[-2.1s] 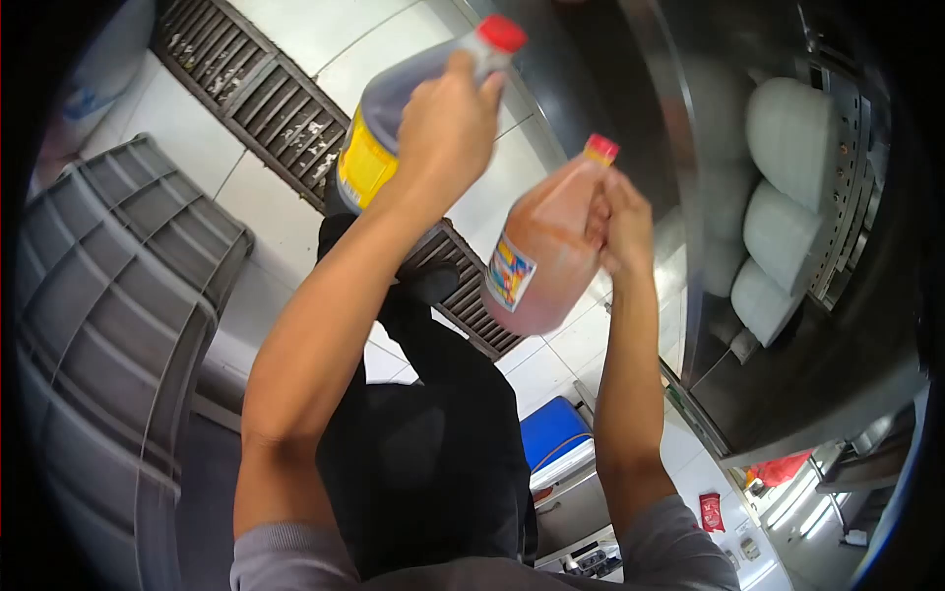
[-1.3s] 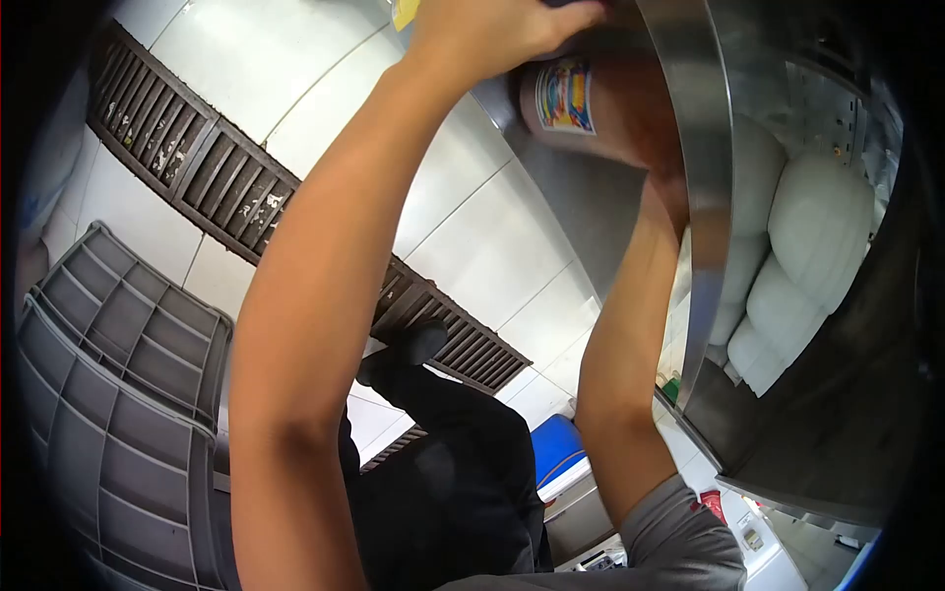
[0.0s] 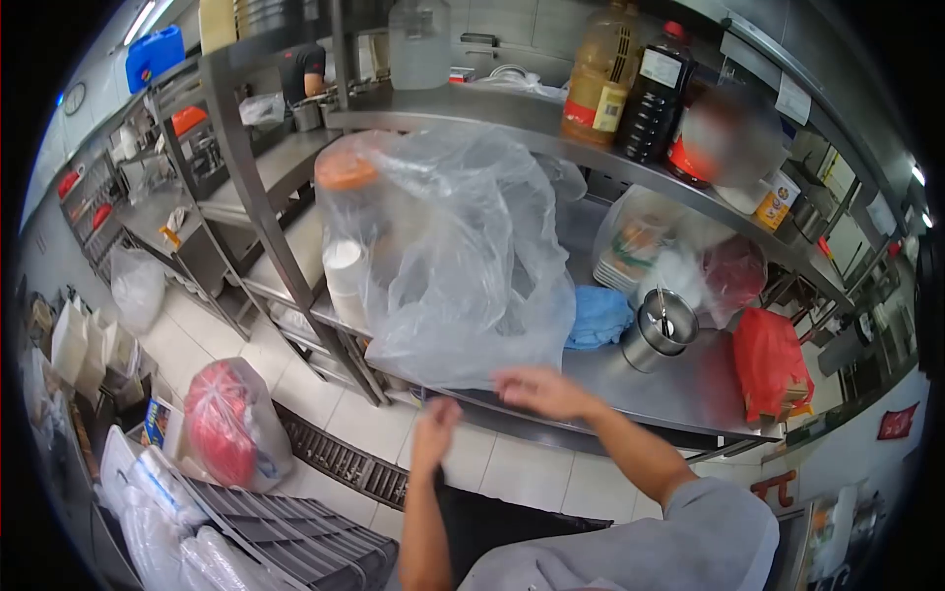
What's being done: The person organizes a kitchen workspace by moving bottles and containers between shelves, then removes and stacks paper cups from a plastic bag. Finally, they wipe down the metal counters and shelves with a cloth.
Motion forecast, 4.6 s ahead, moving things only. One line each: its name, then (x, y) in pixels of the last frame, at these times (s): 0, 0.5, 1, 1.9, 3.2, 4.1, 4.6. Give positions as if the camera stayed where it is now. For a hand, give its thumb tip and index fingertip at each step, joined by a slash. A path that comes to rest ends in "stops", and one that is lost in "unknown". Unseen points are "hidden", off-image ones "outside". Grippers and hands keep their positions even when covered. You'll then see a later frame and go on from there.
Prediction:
large clear jug with yellow cap: (419, 41) (419, 41) (418, 41) (448, 431) (467, 399) stops
left hand: (455, 409)/(452, 402) (383, 61)/(376, 64) (414, 34)/(397, 45) (418, 431)/(407, 428) (486, 466)/(472, 457) (489, 265)/(489, 254) (628, 60)/(617, 46)
right hand: (508, 396)/(495, 379) (457, 42)/(462, 47) (446, 21)/(449, 37) (471, 421)/(477, 372) (488, 397)/(494, 394) (636, 289)/(638, 267) (635, 87)/(694, 84)

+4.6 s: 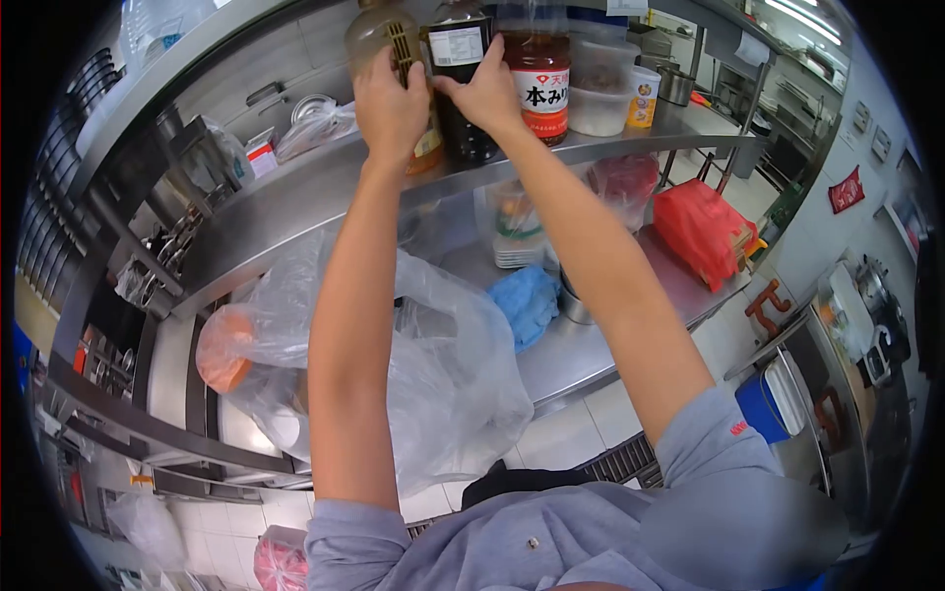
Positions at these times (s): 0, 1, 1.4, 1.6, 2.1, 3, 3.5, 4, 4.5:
yellow oil bottle with handle: (396, 86) (560, 472) (513, 418) (508, 412) (477, 384) (489, 400) stops
dark soy sauce bottle with red cap: (465, 81) (650, 451) (583, 428) (562, 408) (537, 395) (544, 395) hidden hidden hidden
dark soy sauce bottle with red cap: hidden hidden hidden hidden hidden hidden (484, 92) (484, 92) (469, 68)
left hand: (415, 61)/(394, 50) (568, 444)/(568, 452) (517, 412)/(515, 411) (513, 401)/(506, 396) (483, 393)/(475, 389) (548, 481)/(541, 476) (633, 434)/(630, 421) (475, 102)/(452, 99) (495, 85)/(465, 63)
right hand: (438, 81)/(501, 36) (641, 456)/(654, 438) (571, 443)/(582, 425) (545, 413)/(554, 393) (510, 384)/(512, 371) (543, 479)/(540, 475) (628, 455)/(629, 442) (595, 161)/(597, 129) (505, 50)/(577, 12)

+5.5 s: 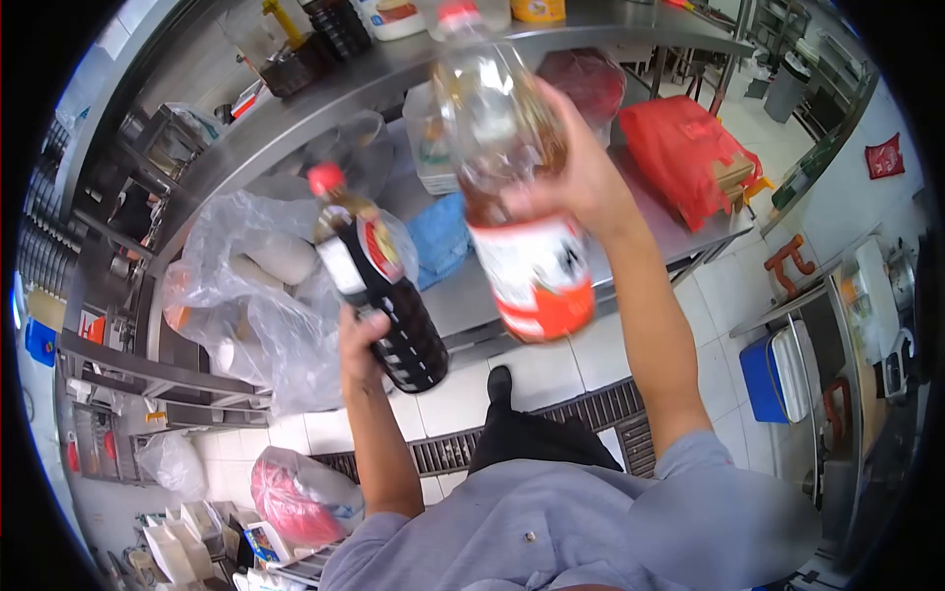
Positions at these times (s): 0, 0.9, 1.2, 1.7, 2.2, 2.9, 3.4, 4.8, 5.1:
dark soy sauce bottle with red cap: (380, 285) (482, 381) (424, 382) (362, 300) hidden hidden hidden hidden hidden
mirin bottle with red and white label: (512, 189) (542, 369) (508, 372) (450, 348) (397, 330) (371, 289) (361, 263) (380, 292) (369, 264)
left hand: (384, 323)/(396, 282) (485, 396)/(489, 377) (422, 382)/(424, 373) (381, 302)/(354, 296) (373, 339)/(356, 336) (371, 344)/(356, 344) stops
right hand: (505, 204)/(528, 81) (542, 389)/(546, 346) (508, 388)/(496, 347) (437, 370)/(433, 330) (380, 356)/(379, 315) (357, 302)/(364, 283) (347, 285)/(354, 257) (362, 299)/(360, 289) (351, 275)/(365, 255)

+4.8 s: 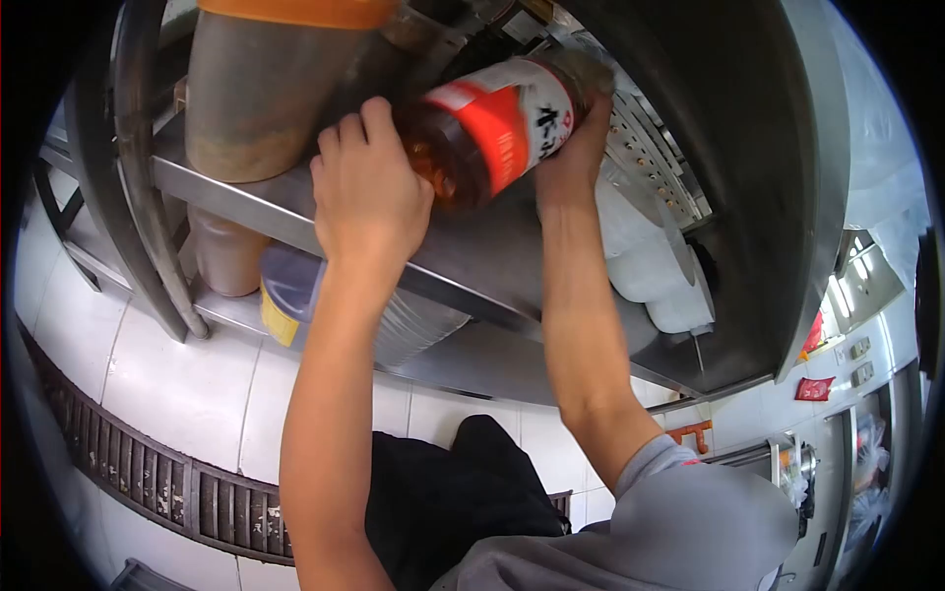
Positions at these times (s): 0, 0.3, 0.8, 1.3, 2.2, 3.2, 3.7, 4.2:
mirin bottle with red and white label: (505, 121) (519, 77) (529, 76) (514, 67) (497, 72) hidden hidden hidden
left hand: (403, 160)/(376, 118) (397, 160)/(379, 116) (406, 163)/(387, 127) (401, 182)/(387, 136) (404, 184)/(384, 136) (404, 179)/(357, 121) unknown
right hand: (589, 75)/(568, 66) (589, 39)/(588, 61) (560, 37)/(614, 61) (554, 36)/(606, 49) (499, 36)/(536, 29) (511, 121)/(504, 115) unknown

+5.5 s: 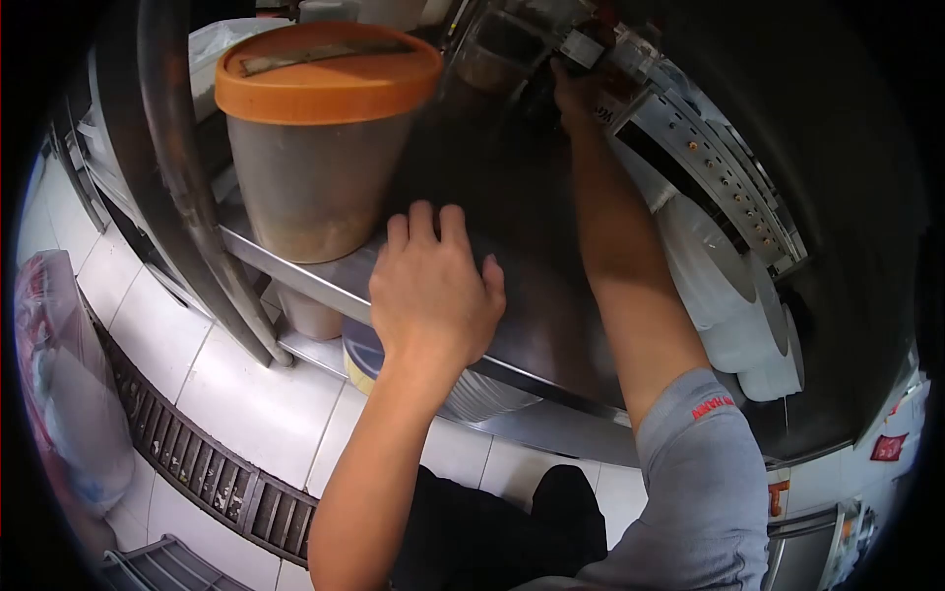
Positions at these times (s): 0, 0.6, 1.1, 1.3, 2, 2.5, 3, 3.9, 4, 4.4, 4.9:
clear jug of brown oil with yellow handle: hidden hidden hidden hidden hidden hidden hidden outside outside (466, 471) (578, 428)
dark soy sauce bottle with red cap: hidden hidden hidden hidden hidden hidden hidden (731, 542) (666, 529) (578, 452) (617, 471)
left hand: (481, 262)/(451, 219) (467, 266)/(429, 223) (694, 520)/(663, 510) unknown
right hand: (552, 59)/(602, 65) (607, 396)/(588, 360) unknown

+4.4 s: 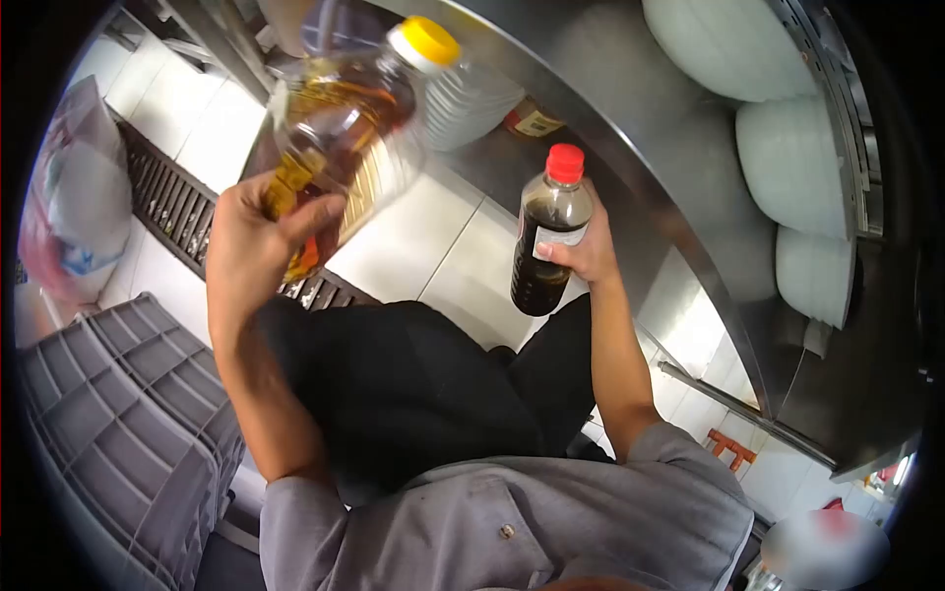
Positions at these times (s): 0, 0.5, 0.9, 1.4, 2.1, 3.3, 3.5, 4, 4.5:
clear jug of brown oil with yellow handle: (347, 145) (537, 172) (554, 157) (526, 165) (526, 165) (526, 165) hidden hidden hidden
dark soy sauce bottle with red cap: (551, 236) (592, 288) (571, 315) outside outside hidden hidden hidden hidden
left hand: (339, 198)/(332, 195) (542, 191)/(505, 195) (564, 172)/(544, 147) outside outside outside outside (583, 266)/(574, 251) unknown
right hand: (538, 249)/(548, 182) (592, 292)/(600, 237) (550, 343)/(576, 260) unknown

